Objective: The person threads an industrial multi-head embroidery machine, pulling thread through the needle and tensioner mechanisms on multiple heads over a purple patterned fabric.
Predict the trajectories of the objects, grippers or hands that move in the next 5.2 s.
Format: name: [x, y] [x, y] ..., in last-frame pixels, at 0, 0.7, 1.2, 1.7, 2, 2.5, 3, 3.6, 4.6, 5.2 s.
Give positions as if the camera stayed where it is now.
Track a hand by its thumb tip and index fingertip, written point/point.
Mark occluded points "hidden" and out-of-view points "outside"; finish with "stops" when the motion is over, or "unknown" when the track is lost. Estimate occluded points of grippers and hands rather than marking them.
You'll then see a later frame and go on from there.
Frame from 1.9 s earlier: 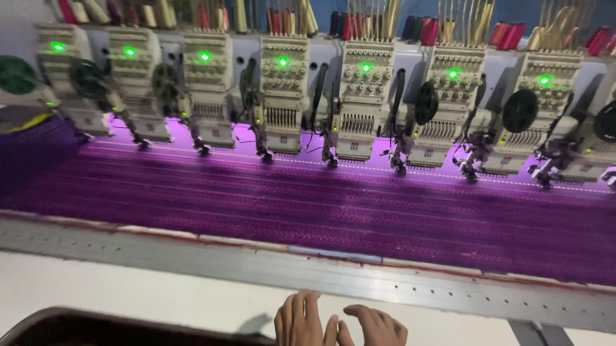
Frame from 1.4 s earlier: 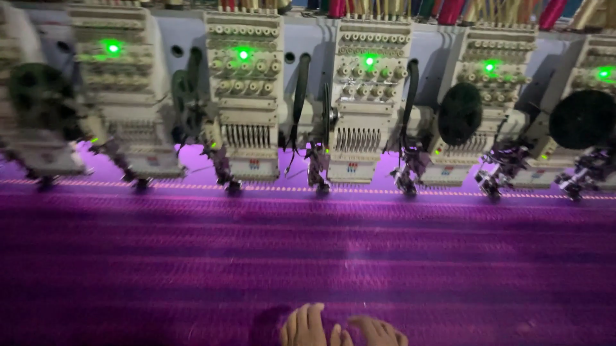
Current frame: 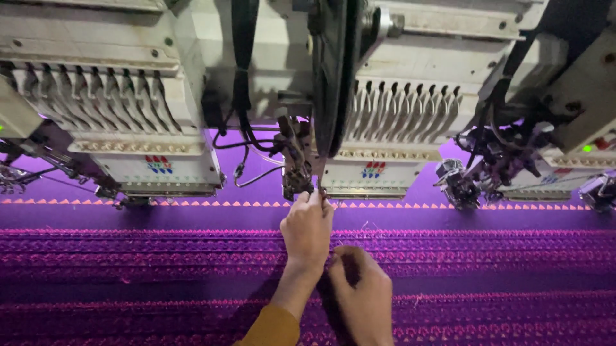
thin embroidery thread: hidden [328, 201] [328, 213] [328, 216] [332, 207] [334, 213] [328, 218] [329, 212] [320, 195] [320, 200]
left hand: [325, 203]/[319, 200] [322, 206]/[316, 198] [315, 207]/[317, 197] [319, 202]/[319, 199] [326, 204]/[318, 203] [319, 207]/[317, 197] [312, 209]/[313, 208] [318, 206]/[318, 203] [319, 214]/[317, 212] [321, 213]/[325, 220]
right hand: [336, 261]/[332, 256] [335, 186]/[331, 179] [334, 188]/[333, 181] [333, 186]/[331, 177] [345, 222]/[332, 213] [341, 213]/[335, 208] [340, 213]/[331, 201] [340, 215]/[331, 202] [330, 193]/[328, 184] [348, 85]/[355, 89]

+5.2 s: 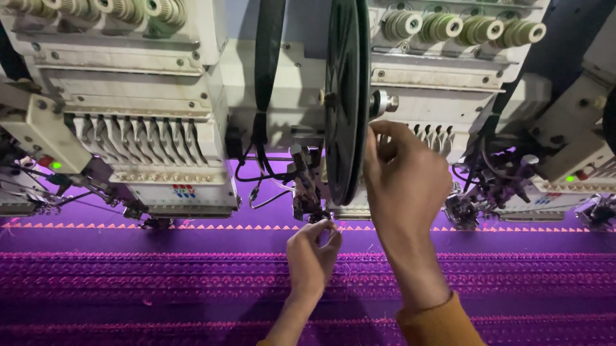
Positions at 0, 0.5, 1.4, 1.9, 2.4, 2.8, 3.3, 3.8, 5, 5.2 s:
thin embroidery thread: [337, 223] [345, 229] [326, 241] [336, 232] [333, 225] [330, 230] [332, 243] [331, 244] hidden hidden
left hand: [337, 234]/[341, 241] [332, 234]/[335, 229] [323, 257]/[324, 253] [340, 228]/[337, 230] [324, 230]/[334, 227] [306, 234]/[320, 237] [296, 255]/[309, 258] [340, 311]/[350, 320] [395, 250]/[399, 253] [385, 227]/[386, 235]
right hand: [365, 130]/[370, 132] [366, 226]/[361, 234] [330, 230]/[334, 230] [331, 248]/[329, 249] [342, 208]/[342, 195] [356, 212]/[354, 204] [369, 131]/[367, 140] [357, 236]/[356, 242] [434, 282]/[422, 267] [414, 272]/[401, 259]

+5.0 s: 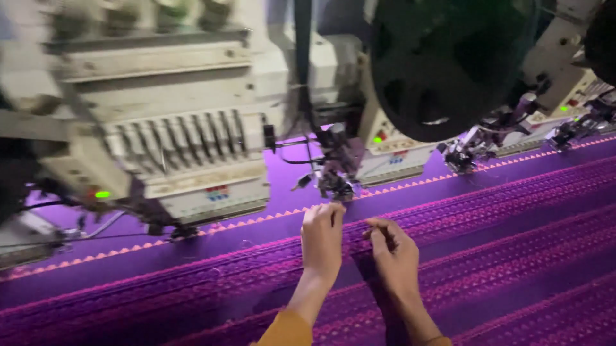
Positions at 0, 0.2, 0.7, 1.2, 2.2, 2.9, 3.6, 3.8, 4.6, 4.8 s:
thin embroidery thread: hidden [333, 189] [329, 186] [334, 197] [334, 209] [330, 208] [339, 194] [338, 198] [345, 208] [342, 206]
small metal thread snips: hidden hidden hidden hidden [366, 197] [354, 183] [376, 192] [374, 199] [359, 211] [349, 179]
left hand: [340, 212]/[345, 214] [328, 193]/[331, 199] [325, 188]/[332, 201] [323, 203]/[332, 212] [327, 229]/[331, 226] [325, 230]/[331, 228] [324, 220]/[329, 222] [335, 207]/[340, 216] [366, 246]/[378, 254] [358, 235]/[365, 250]
right hand: [378, 233]/[366, 222] [356, 228]/[343, 220] [355, 236]/[340, 226] [369, 222]/[356, 220] [373, 196]/[372, 190] [354, 184]/[360, 182] [350, 199]/[373, 197] [349, 215]/[368, 207] [365, 204]/[350, 213] [362, 180]/[349, 180]

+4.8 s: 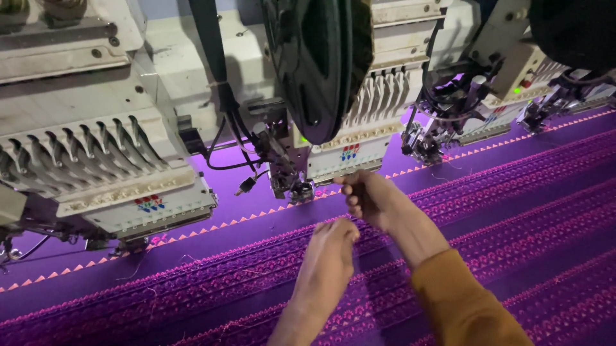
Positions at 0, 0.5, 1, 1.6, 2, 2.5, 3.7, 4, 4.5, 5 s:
thin embroidery thread: hidden hidden [447, 165] [447, 165] [404, 175] [400, 168] [401, 170] [410, 173] [411, 173] [403, 172]
small metal thread snips: [335, 181] [327, 182] [472, 184] [430, 168] [425, 166] [415, 171] [415, 169] [414, 165] [412, 158] [403, 156]
left hand: [346, 235]/[355, 249] [347, 217]/[351, 230] [417, 207]/[416, 209] [392, 177]/[393, 178] [393, 166]/[390, 169] [394, 167]/[391, 166] [397, 169]/[390, 171] [413, 187]/[410, 191] [420, 187]/[420, 184] [410, 192]/[413, 175]
right hand: [348, 181]/[336, 182] [337, 176]/[335, 181] [472, 184]/[466, 185] [428, 169]/[426, 168] [419, 171]/[417, 169] [413, 174]/[410, 173] [414, 172]/[410, 170] [417, 165]/[410, 174] [424, 152]/[416, 155] [405, 157]/[401, 155]

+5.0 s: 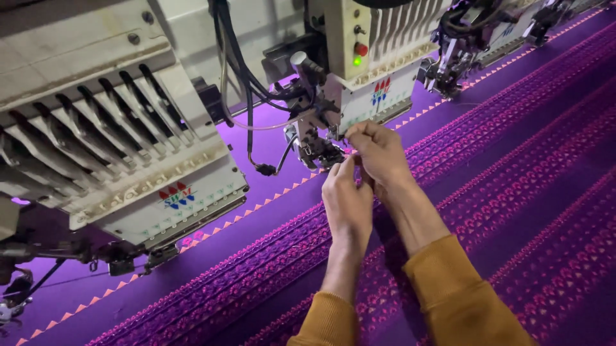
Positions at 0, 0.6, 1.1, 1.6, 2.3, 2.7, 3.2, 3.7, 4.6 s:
thin embroidery thread: hidden hidden [248, 236] [248, 236] [241, 236] [242, 221] [250, 232] [243, 218] [245, 223]
left hand: [360, 176]/[360, 157] [363, 250]/[374, 252] [262, 317]/[273, 321] [238, 254]/[234, 256] [222, 255]/[232, 251] [240, 236]/[248, 235] [228, 235]/[237, 239] [243, 234]/[253, 241] [249, 231]/[257, 239]
right hand: [347, 138]/[342, 136] [413, 205]/[393, 197] [370, 334]/[348, 300] outside/[275, 326] outside/[281, 325] outside/[292, 313] outside/[290, 314] outside/[294, 312] [317, 342]/[298, 321]

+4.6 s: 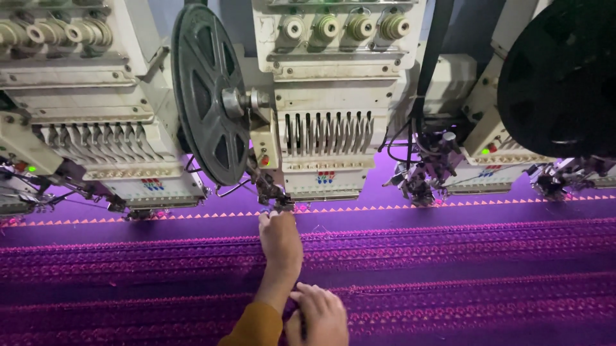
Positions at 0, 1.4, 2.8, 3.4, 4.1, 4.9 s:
left hand: [289, 220]/[291, 228] [210, 281]/[208, 279] [258, 206]/[257, 195] [261, 207]/[259, 195] [256, 206]/[254, 194] [261, 204]/[263, 196]
right hand: [296, 317]/[291, 296] [222, 295]/[214, 302] [248, 264]/[245, 264] [267, 244]/[266, 243] [262, 249]/[259, 249] [259, 255]/[258, 256]

